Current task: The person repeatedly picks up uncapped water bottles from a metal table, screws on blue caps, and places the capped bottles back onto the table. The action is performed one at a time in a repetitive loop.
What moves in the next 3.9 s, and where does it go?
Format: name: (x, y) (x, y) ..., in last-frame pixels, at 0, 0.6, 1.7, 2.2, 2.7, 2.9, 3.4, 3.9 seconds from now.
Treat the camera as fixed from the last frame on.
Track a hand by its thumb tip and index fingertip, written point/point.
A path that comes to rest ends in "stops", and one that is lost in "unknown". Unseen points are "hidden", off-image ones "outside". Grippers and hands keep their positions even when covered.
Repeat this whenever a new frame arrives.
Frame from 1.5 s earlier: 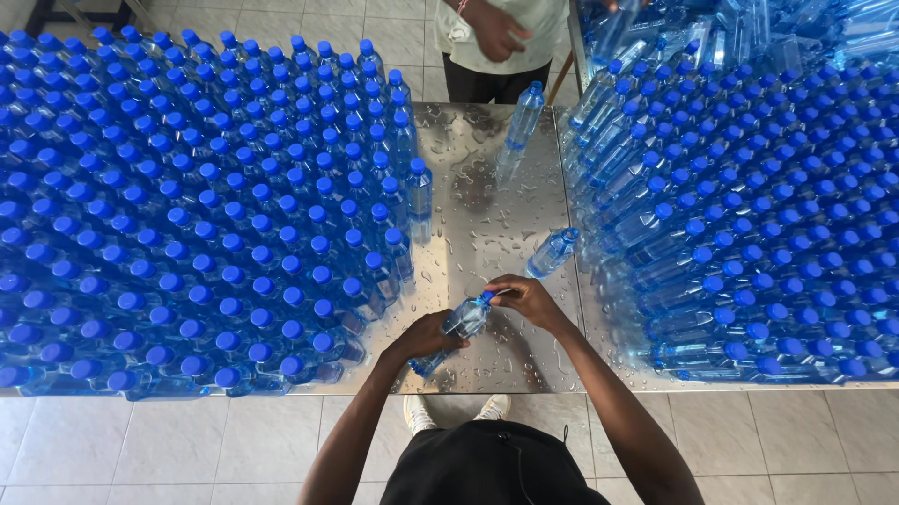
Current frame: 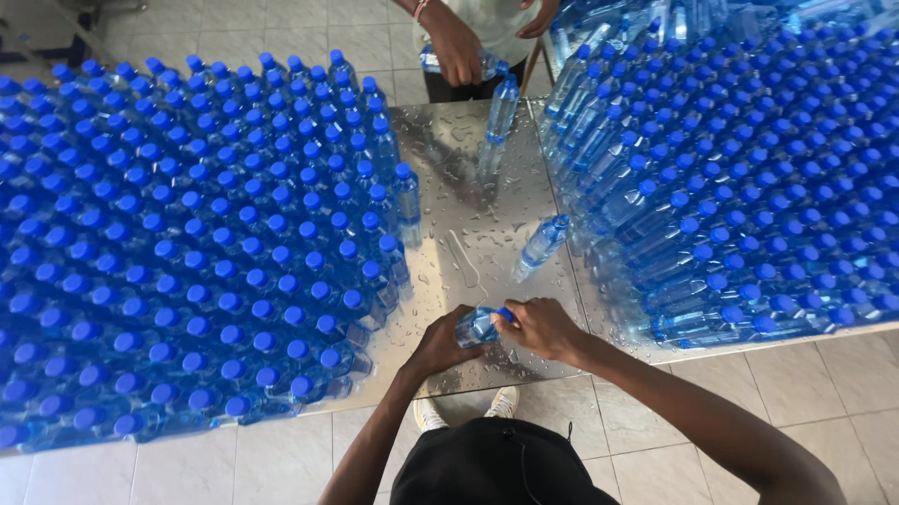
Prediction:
blue water bottle with cap: (476, 328) (512, 342) (584, 327) (611, 267) hidden hidden hidden hidden
blue water bottle with cap: hidden hidden hidden hidden hidden hidden (428, 301) (452, 307)
left hand: (487, 355)/(479, 313) (506, 371)/(502, 336) (592, 346)/(583, 317) (615, 292)/(588, 255) (425, 329)/(443, 320) (394, 357)/(404, 347) (433, 352)/(410, 335) (475, 317)/(452, 291)
right hand: (494, 322)/(513, 325) (536, 315)/(545, 331) (613, 311)/(621, 314) (622, 255)/(628, 238) (557, 266)/(550, 260) (425, 292)/(417, 254) (425, 307)/(433, 276) (466, 300)/(457, 284)

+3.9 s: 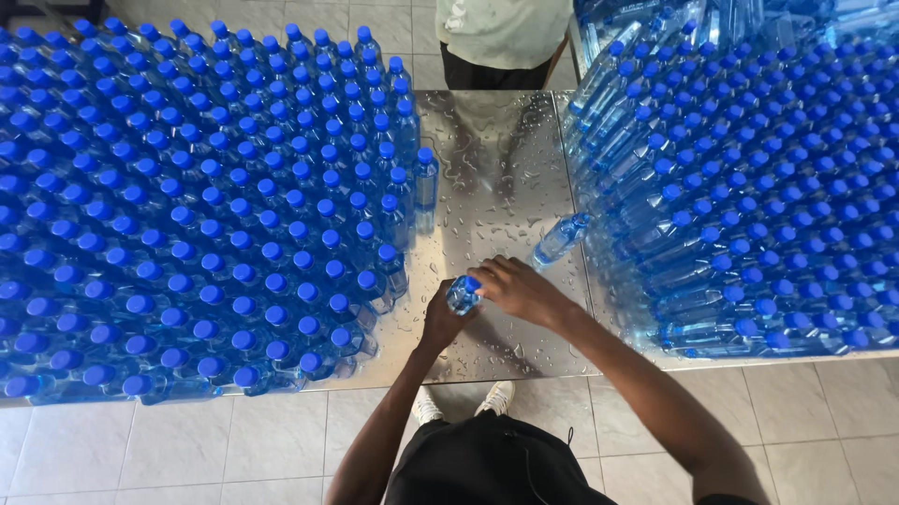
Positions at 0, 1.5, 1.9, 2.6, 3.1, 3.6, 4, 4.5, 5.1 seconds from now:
blue water bottle with cap: (462, 297) (516, 327) (534, 357) (577, 334) (622, 311) hidden hidden hidden hidden
blue water bottle with cap: hidden hidden hidden hidden hidden hidden hidden (401, 288) (431, 287)
left hand: (485, 310)/(463, 281) (523, 353)/(516, 320) (534, 387)/(546, 362) (579, 357)/(575, 319) (629, 338)/(613, 287) (511, 342)/(490, 310) (400, 331)/(406, 317) (400, 358)/(398, 344) (456, 295)/(431, 272)
right hand: (479, 291)/(470, 275) (556, 298)/(544, 283) (585, 323)/(590, 339) (608, 310)/(614, 320) (634, 309)/(636, 296) (658, 256)/(671, 237) (454, 308)/(448, 280) (389, 306)/(403, 264) (445, 286)/(434, 267)

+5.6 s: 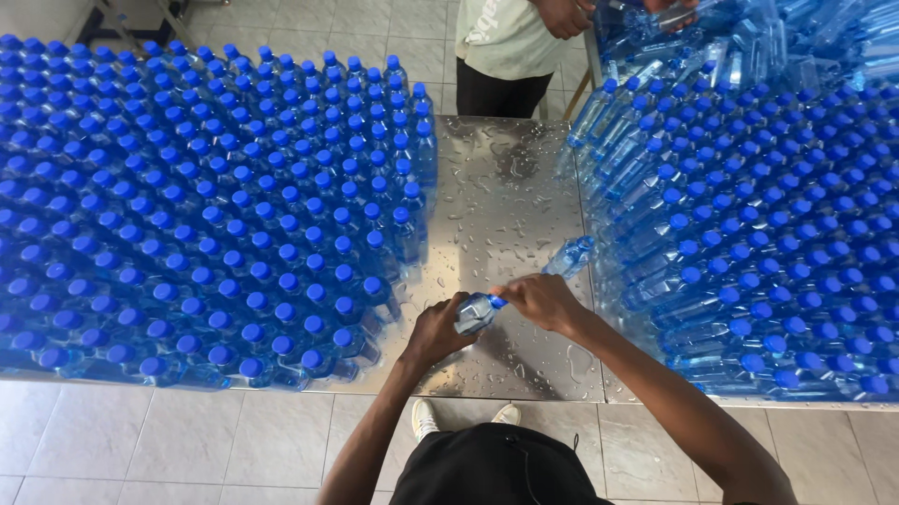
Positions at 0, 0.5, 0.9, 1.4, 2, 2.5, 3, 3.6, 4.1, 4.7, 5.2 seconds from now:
blue water bottle with cap: (471, 317) (483, 330) (464, 357) (457, 358) (505, 362) (625, 375) (659, 333) hidden hidden hidden hidden
blue water bottle with cap: hidden hidden hidden hidden hidden hidden hidden hidden (374, 304) (448, 334) (462, 329)
blue bottle cap: hidden hidden hidden hidden hidden hidden hidden hidden (370, 289) (456, 302) (475, 289)
left hand: (478, 336)/(470, 299) (485, 351)/(488, 314) (472, 379)/(491, 338) (463, 383)/(466, 337) (508, 360)/(529, 342) (635, 393)/(651, 357) (647, 351)/(624, 308) (489, 378)/(479, 357) (344, 392)/(373, 340) (454, 368)/(419, 319) (484, 341)/(462, 317)
right hand: (498, 290)/(522, 303) (509, 323)/(514, 307) (496, 351)/(503, 322) (484, 325)/(499, 333) (553, 346)/(568, 382) (681, 365)/(689, 389) (675, 326)/(686, 315) (606, 306)/(607, 294) (387, 328)/(391, 282) (435, 351)/(452, 317) (500, 331)/(491, 326)

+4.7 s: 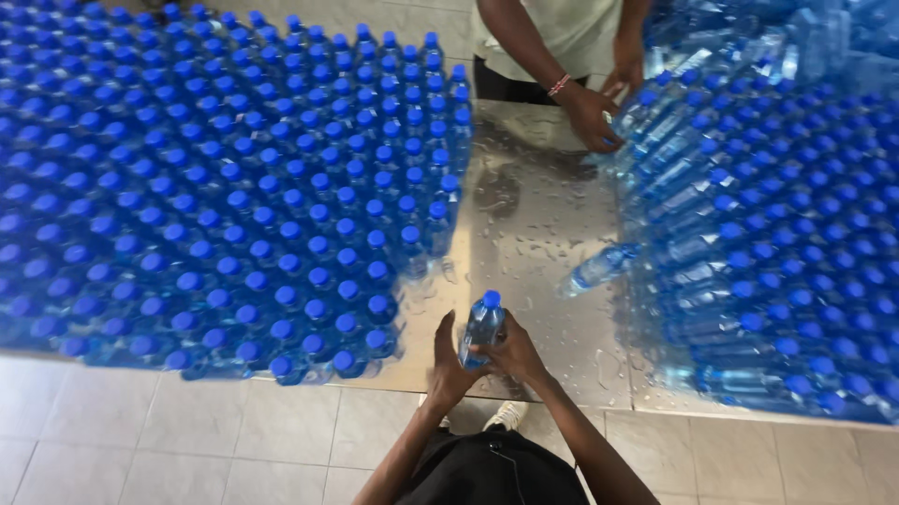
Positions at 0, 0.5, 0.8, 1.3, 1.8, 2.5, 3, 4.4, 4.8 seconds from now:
blue water bottle with cap: (482, 331) (495, 326) (485, 328) (480, 327) (486, 327) (500, 353) (542, 361) (554, 325) (557, 323)
blue bottle cap: (492, 299) (511, 285) (506, 295) (501, 302) (491, 303) (540, 337) (578, 350) (567, 324) (627, 304)
left hand: (487, 366)/(452, 314) (518, 339)/(493, 312) (499, 343)/(480, 320) (487, 347)/(470, 319) (513, 359)/(477, 296) (509, 381)/(507, 326) (540, 399)/(552, 349) (559, 350)/(561, 309) (564, 356)/(563, 294)
right hand: (468, 348)/(486, 313) (536, 331)/(526, 325) (552, 321)/(540, 315) (529, 308)/(519, 303) (539, 309)/(528, 277) (522, 339)/(546, 340) (569, 363)/(569, 341) (588, 328)/(568, 330) (627, 313)/(634, 301)

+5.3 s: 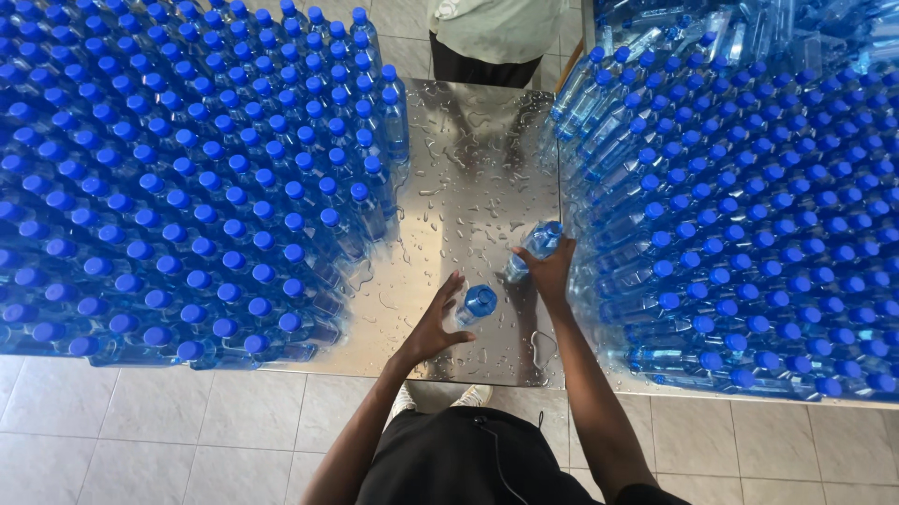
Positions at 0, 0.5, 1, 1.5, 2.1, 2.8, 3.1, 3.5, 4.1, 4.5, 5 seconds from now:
uncapped blue water bottle: (535, 247) (554, 271) (533, 340) (535, 348) (537, 348) (534, 344) (536, 346) (534, 344) (504, 265) stops
left hand: (481, 340)/(456, 272) (476, 332)/(456, 277) (486, 324)/(477, 281) stops
right hand: (511, 251)/(553, 232) (528, 277)/(547, 278) (512, 360)/(538, 324) (514, 361)/(539, 323) (518, 358)/(540, 323) (515, 358)/(539, 321) (519, 356)/(542, 321) (519, 357)/(539, 322) (483, 277)/(518, 254) (499, 283)/(534, 255) (532, 340)/(536, 326)

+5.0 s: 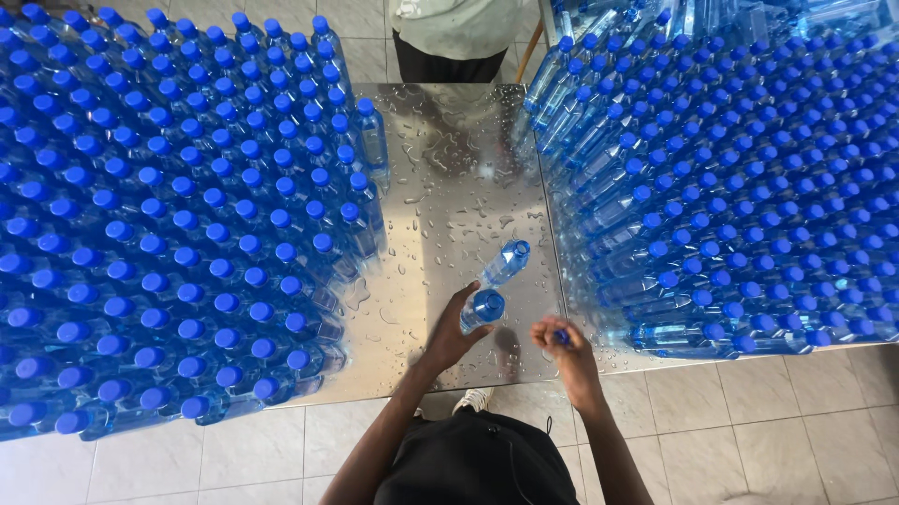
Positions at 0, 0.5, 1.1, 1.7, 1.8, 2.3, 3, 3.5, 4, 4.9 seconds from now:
blue water bottle with cap: (480, 310) (477, 306) (484, 303) (483, 301) (484, 304) (483, 311) (467, 339) (502, 380) (548, 377) (606, 372)
blue bottle cap: (560, 337) (504, 295) (495, 296) (486, 294) (487, 297) (491, 302) (483, 340) (528, 382) (577, 379) (650, 374)
left hand: (493, 328)/(476, 283) (491, 319)/(474, 278) (490, 292)/(480, 280) (478, 292)/(484, 281) (479, 290)/(482, 275) (508, 339)/(468, 276) (479, 359)/(474, 318) (499, 411)/(520, 373) (553, 406)/(564, 368) (619, 384)/(628, 350)
right hand: (541, 334)/(542, 319) (493, 305)/(501, 264) (495, 300)/(483, 275) (485, 288)/(471, 278) (485, 294)/(473, 283) (496, 303)/(487, 281) (483, 349)/(488, 324) (529, 363)/(549, 396) (584, 364)/(597, 384) (648, 362)/(646, 359)

